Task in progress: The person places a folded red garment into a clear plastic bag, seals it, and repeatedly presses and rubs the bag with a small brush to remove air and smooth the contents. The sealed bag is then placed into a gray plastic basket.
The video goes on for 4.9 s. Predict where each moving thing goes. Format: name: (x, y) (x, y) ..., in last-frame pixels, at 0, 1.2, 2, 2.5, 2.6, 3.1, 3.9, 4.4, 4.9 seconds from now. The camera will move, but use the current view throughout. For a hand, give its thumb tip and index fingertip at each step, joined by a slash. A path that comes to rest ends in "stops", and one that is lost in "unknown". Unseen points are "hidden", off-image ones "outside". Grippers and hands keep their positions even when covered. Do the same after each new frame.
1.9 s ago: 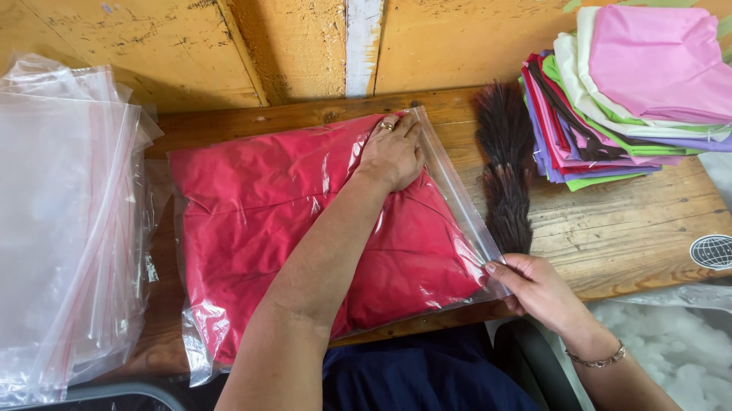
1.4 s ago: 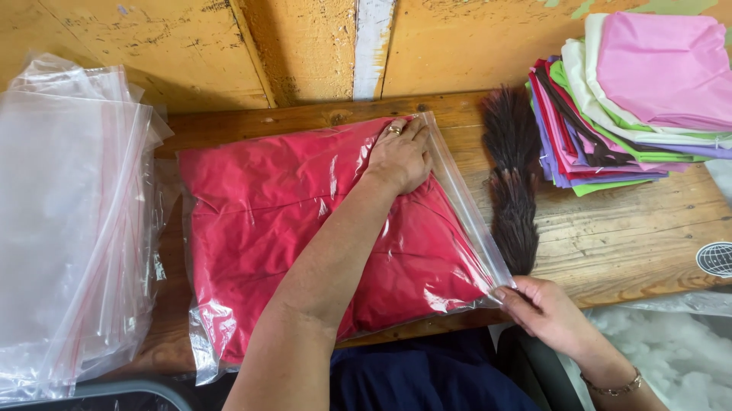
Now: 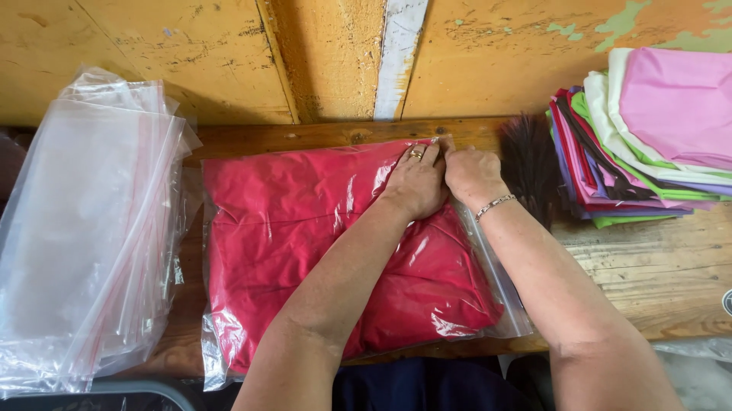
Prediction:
clear zip bag with red garment: (349, 253) (347, 253) (344, 255) (343, 258) (338, 262) (326, 259) (412, 234) (399, 235) (375, 243)
dark feather brush: (530, 188) (530, 188) (530, 188) (530, 188) (530, 188) (526, 196) (510, 167) (509, 174) (489, 171)
left hand: (447, 187)/(444, 167) (445, 176)/(443, 154) (449, 174)/(446, 149) (451, 160)/(443, 171) (446, 164)/(441, 172) (415, 210)/(381, 194) (406, 297)/(413, 302) (436, 327)/(426, 267) (433, 303)/(392, 283)
right hand: (458, 157)/(449, 152) (467, 195)/(457, 187) (519, 330)/(494, 292) (483, 323)/(501, 299) (481, 318)/(487, 295) (518, 254)/(542, 220) (569, 242)/(563, 205) (542, 226)/(547, 216) (523, 220)/(528, 211)

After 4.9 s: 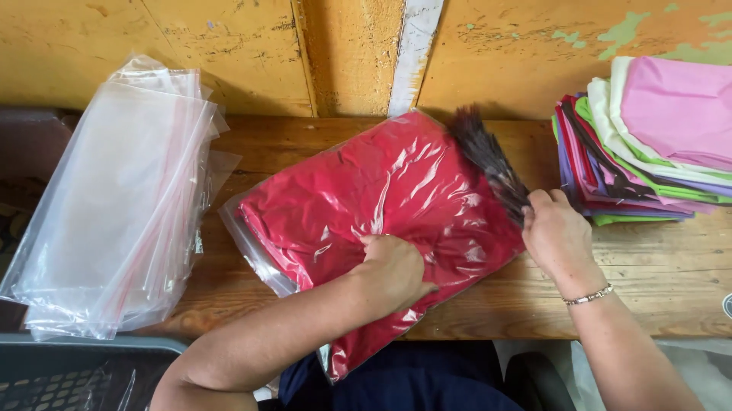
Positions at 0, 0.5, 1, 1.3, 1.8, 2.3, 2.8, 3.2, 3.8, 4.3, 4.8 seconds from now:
dark feather brush: (495, 168) (436, 165) (435, 186) (469, 166) (405, 205) (401, 199) (440, 194) (473, 175) (335, 177) (411, 217) (531, 181)
left hand: (436, 287)/(397, 268) (452, 290)/(443, 234) (411, 309)/(440, 258) (424, 193)/(407, 170) (412, 207)/(365, 157) (404, 210)/(362, 157) (415, 208)/(381, 161) (420, 210)/(384, 164) (419, 218)/(382, 162) (417, 208)/(383, 162) (421, 224)/(394, 183)
right hand: (526, 215)/(532, 208) (483, 206)/(481, 197) (487, 231)/(486, 225) (494, 224)/(503, 220) (451, 256)/(454, 254) (433, 269)/(436, 262) (456, 260)/(462, 261) (487, 239)/(498, 237) (419, 233)/(414, 230) (444, 280)/(442, 275) (522, 213)/(539, 207)

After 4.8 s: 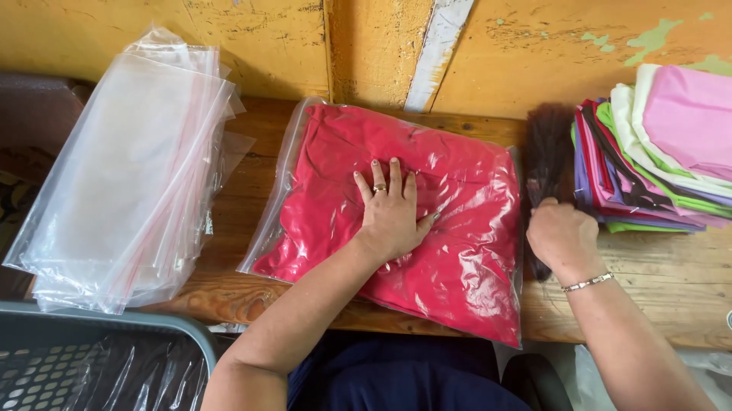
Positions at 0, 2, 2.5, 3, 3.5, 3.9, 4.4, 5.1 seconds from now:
clear zip bag with red garment: (395, 215) (89, 343) outside outside outside outside outside outside
left hand: (434, 218)/(409, 175) outside outside outside outside outside (149, 347)/(121, 326) outside
right hand: (534, 214)/(551, 209) (195, 252)/(214, 238) outside (151, 376)/(140, 362) (180, 384)/(132, 362) (173, 379)/(160, 367) (182, 376)/(175, 366) (181, 384)/(187, 373)

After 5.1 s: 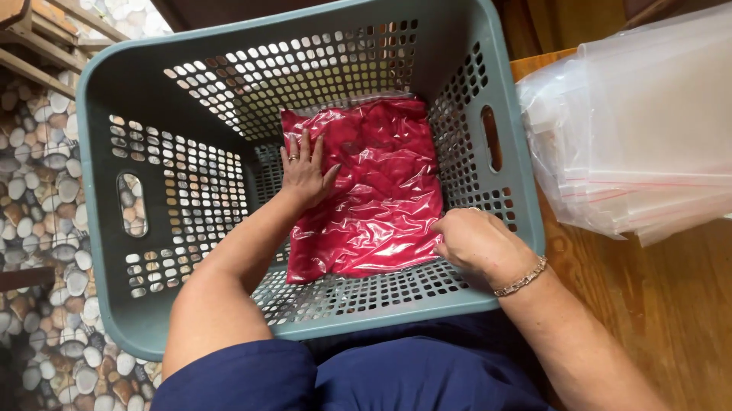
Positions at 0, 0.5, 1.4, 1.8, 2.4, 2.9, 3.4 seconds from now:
clear zip bag with red garment: (364, 188) (365, 188) (365, 187) (363, 184) (380, 205) stops
left hand: (343, 165)/(321, 137) (382, 221)/(385, 187) (361, 281)/(385, 233) (353, 268)/(378, 236) (397, 198)/(408, 190) outside outside
right hand: (434, 244)/(435, 237) (438, 243)/(437, 235) (436, 247)/(436, 230) (434, 246)/(438, 235) (433, 320)/(453, 300) outside outside

